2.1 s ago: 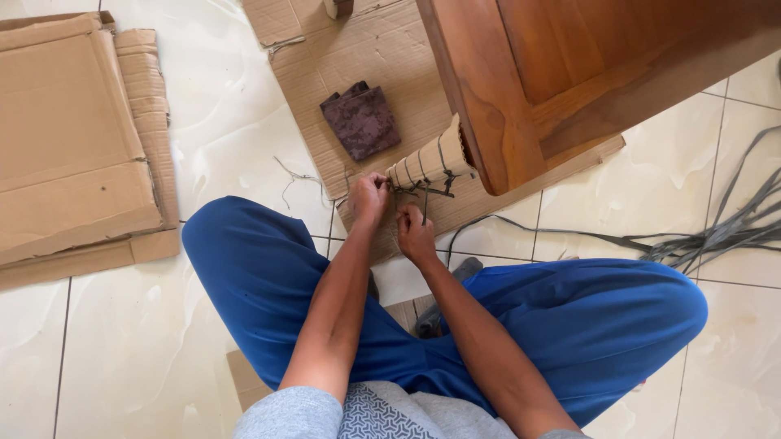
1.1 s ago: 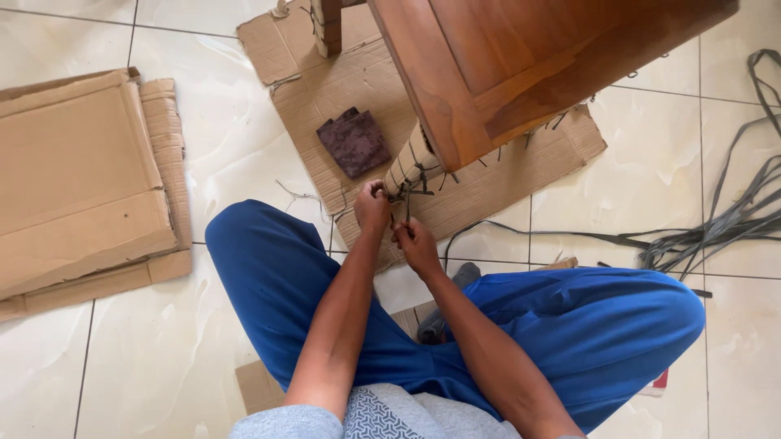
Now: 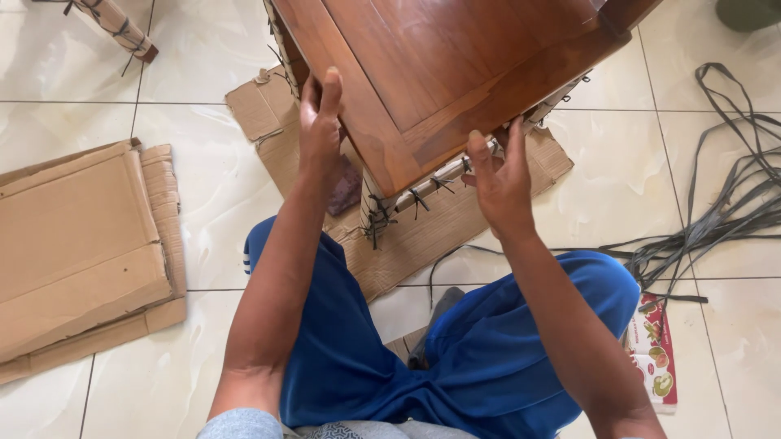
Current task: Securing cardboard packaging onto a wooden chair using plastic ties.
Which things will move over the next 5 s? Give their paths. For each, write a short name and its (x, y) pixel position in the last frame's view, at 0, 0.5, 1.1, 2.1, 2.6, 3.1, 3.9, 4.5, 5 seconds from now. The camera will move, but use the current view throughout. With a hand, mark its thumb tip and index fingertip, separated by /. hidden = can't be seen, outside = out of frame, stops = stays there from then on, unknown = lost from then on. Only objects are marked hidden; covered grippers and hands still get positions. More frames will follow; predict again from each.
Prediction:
wooden chair: (439, 43) (434, 2) outside (471, 33) (473, 63) (467, 65) (448, 91) stops
left hand: (333, 80)/(309, 82) (309, 8)/(329, 4) outside (397, 78)/(382, 76) (385, 185)/(393, 157) (447, 214)/(450, 219) (451, 279)/(445, 274) (379, 305)/(367, 300) (270, 378)/(270, 379)
right hand: (478, 138)/(511, 108) (478, 106)/(527, 79) (509, 87)/(539, 64) (630, 44)/(628, 24) (639, 67)/(640, 54) (658, 93)/(646, 100) (440, 277)/(446, 275) (384, 273)/(371, 276) (293, 356)/(290, 348)

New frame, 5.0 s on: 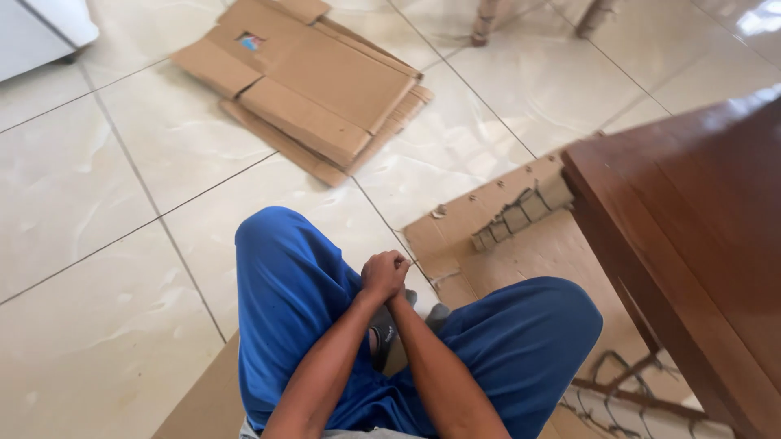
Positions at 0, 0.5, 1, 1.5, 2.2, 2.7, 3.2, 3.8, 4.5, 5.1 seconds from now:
creased cardboard sheet: (323, 168) (323, 168) (323, 168) (323, 168) (304, 171) (279, 217) (284, 210) (314, 193) (383, 145) (418, 184)
flattened cardboard box with sticker: (311, 79) (311, 79) (311, 79) (311, 79) (285, 80) (270, 99) (276, 73) stops
left hand: (408, 262)/(403, 263) (341, 257)/(340, 260) (330, 219)/(328, 228) (314, 186)/(316, 183) (320, 199)/(321, 198) (296, 244)/(299, 246) (314, 230)/(313, 230) (312, 253)/(314, 250) (344, 222)/(354, 211) (332, 260)/(346, 248)
right hand: (377, 275)/(378, 269) (344, 279)/(353, 265) (351, 299)/(369, 255) (346, 291)/(364, 247) (351, 288)/(369, 246) (349, 287)/(368, 249) (359, 278)/(372, 255) (377, 187)/(376, 189) (410, 201)/(413, 197) (560, 251)/(527, 207)

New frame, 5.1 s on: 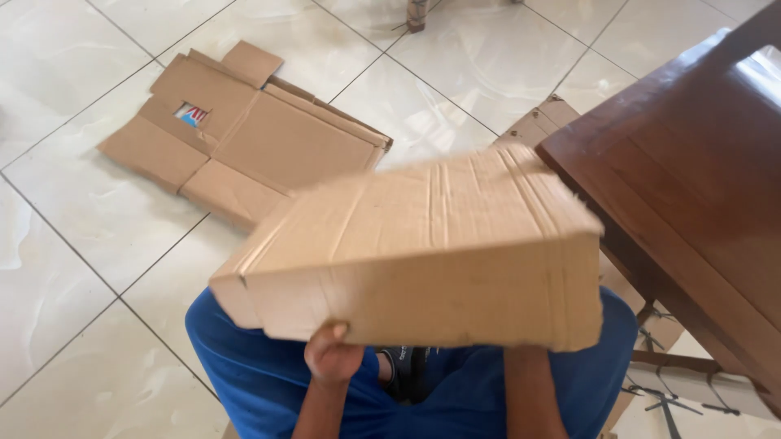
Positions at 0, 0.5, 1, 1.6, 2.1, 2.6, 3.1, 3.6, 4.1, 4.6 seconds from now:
creased cardboard sheet: (415, 250) (391, 217) (715, 232) outside outside outside outside outside outside outside
long black plastic tie: hidden hidden hidden hidden hidden hidden hidden (717, 438) (717, 438) outside
left hand: (334, 329)/(347, 310) (288, 337)/(302, 304) (476, 244)/(479, 226) (653, 161)/(641, 136) (704, 173)/(715, 139) (692, 295)/outside outside outside outside outside
right hand: (595, 282)/(541, 230) (539, 272)/(519, 243) (650, 364)/(687, 336) outside outside outside outside outside outside outside

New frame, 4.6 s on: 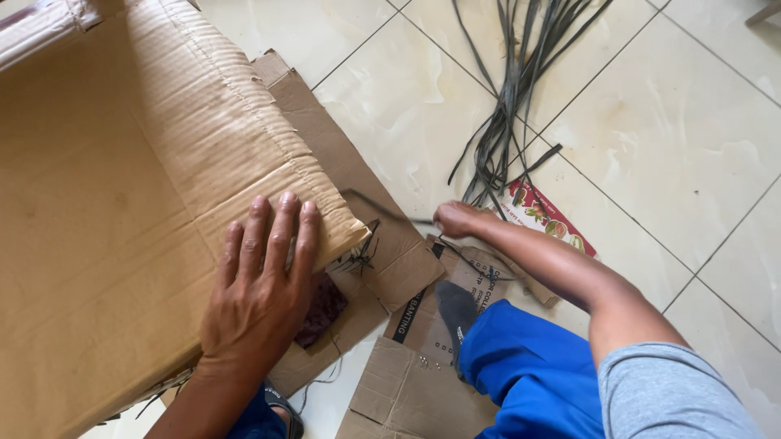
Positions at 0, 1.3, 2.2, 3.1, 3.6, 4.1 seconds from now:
creased cardboard sheet: (116, 213) (147, 192) outside stops
long black plastic tie: (421, 222) (469, 237) (418, 325) (166, 361) hidden hidden
left hand: (307, 258)/(307, 204) (313, 251)/(310, 201) (311, 399)/(315, 360) outside (22, 380)/(29, 354) (1, 363)/(24, 335)
right hand: (450, 219)/(440, 223) (484, 199)/(485, 198) (328, 376)/(313, 358) (197, 369)/(211, 367) (147, 335)/(184, 333) (201, 281)/(182, 271)

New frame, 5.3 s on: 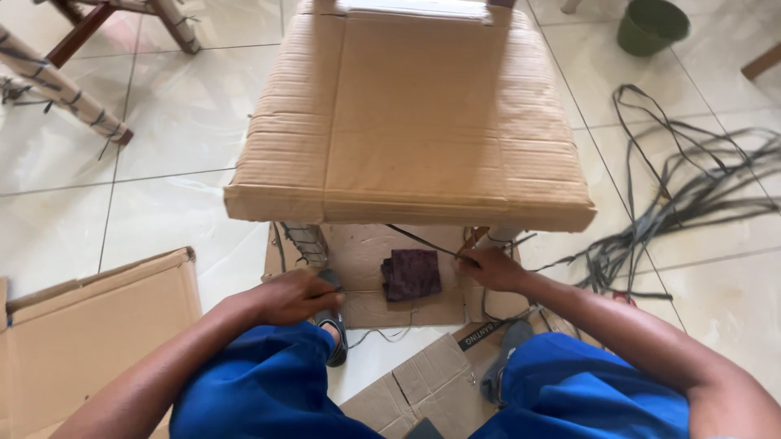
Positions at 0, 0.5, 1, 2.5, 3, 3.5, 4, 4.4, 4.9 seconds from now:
long black plastic tie: (433, 244) (405, 230) (445, 231) (388, 233) (384, 254) (308, 233) (310, 243) (579, 165) (531, 149)
left hand: (341, 296)/(333, 312) (482, 257)/(480, 250) (398, 233)/(394, 225) (470, 241)/(469, 232) (435, 222)/(433, 211) (405, 239)/(402, 233) (407, 241)/(402, 242) (361, 256)/(354, 261) (175, 222)/(176, 223)
right hand: (455, 263)/(463, 264) (483, 256)/(482, 252) (507, 247)/(509, 250) (486, 238)/(484, 230) (527, 218)/(527, 233) (505, 202)/(495, 197) (514, 193)/(525, 173) (595, 158)/(628, 140) (550, 162)/(554, 157)

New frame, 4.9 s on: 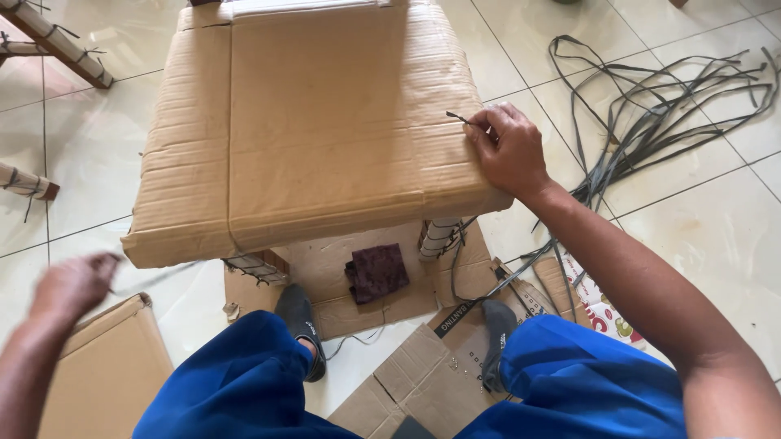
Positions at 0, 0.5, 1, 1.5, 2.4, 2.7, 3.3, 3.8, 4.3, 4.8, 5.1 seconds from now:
long black plastic tie: (458, 117) (168, 161) (273, 157) (266, 148) (312, 148) (352, 151) (321, 135) (318, 148) (319, 151) stops
left hand: (116, 261)/(120, 262) (328, 116)/(322, 122) (457, 116)/(453, 117) (442, 140)/(444, 129) (159, 182)/(153, 168) (361, 225)/(355, 152) (499, 112)/(493, 117) (503, 110)/(498, 109) (499, 119)/(511, 98) (494, 108)/(493, 108) (480, 104)/(478, 106)
right hand: (469, 128)/(472, 123) (471, 128)/(474, 122) (474, 137)/(475, 132) (466, 142)/(466, 136) (474, 126)/(481, 125) (509, 113)/(516, 119) (525, 101)/(531, 107) (506, 117)/(503, 118) (524, 113)/(513, 126) (519, 115)/(507, 114) (508, 132)/(496, 129)

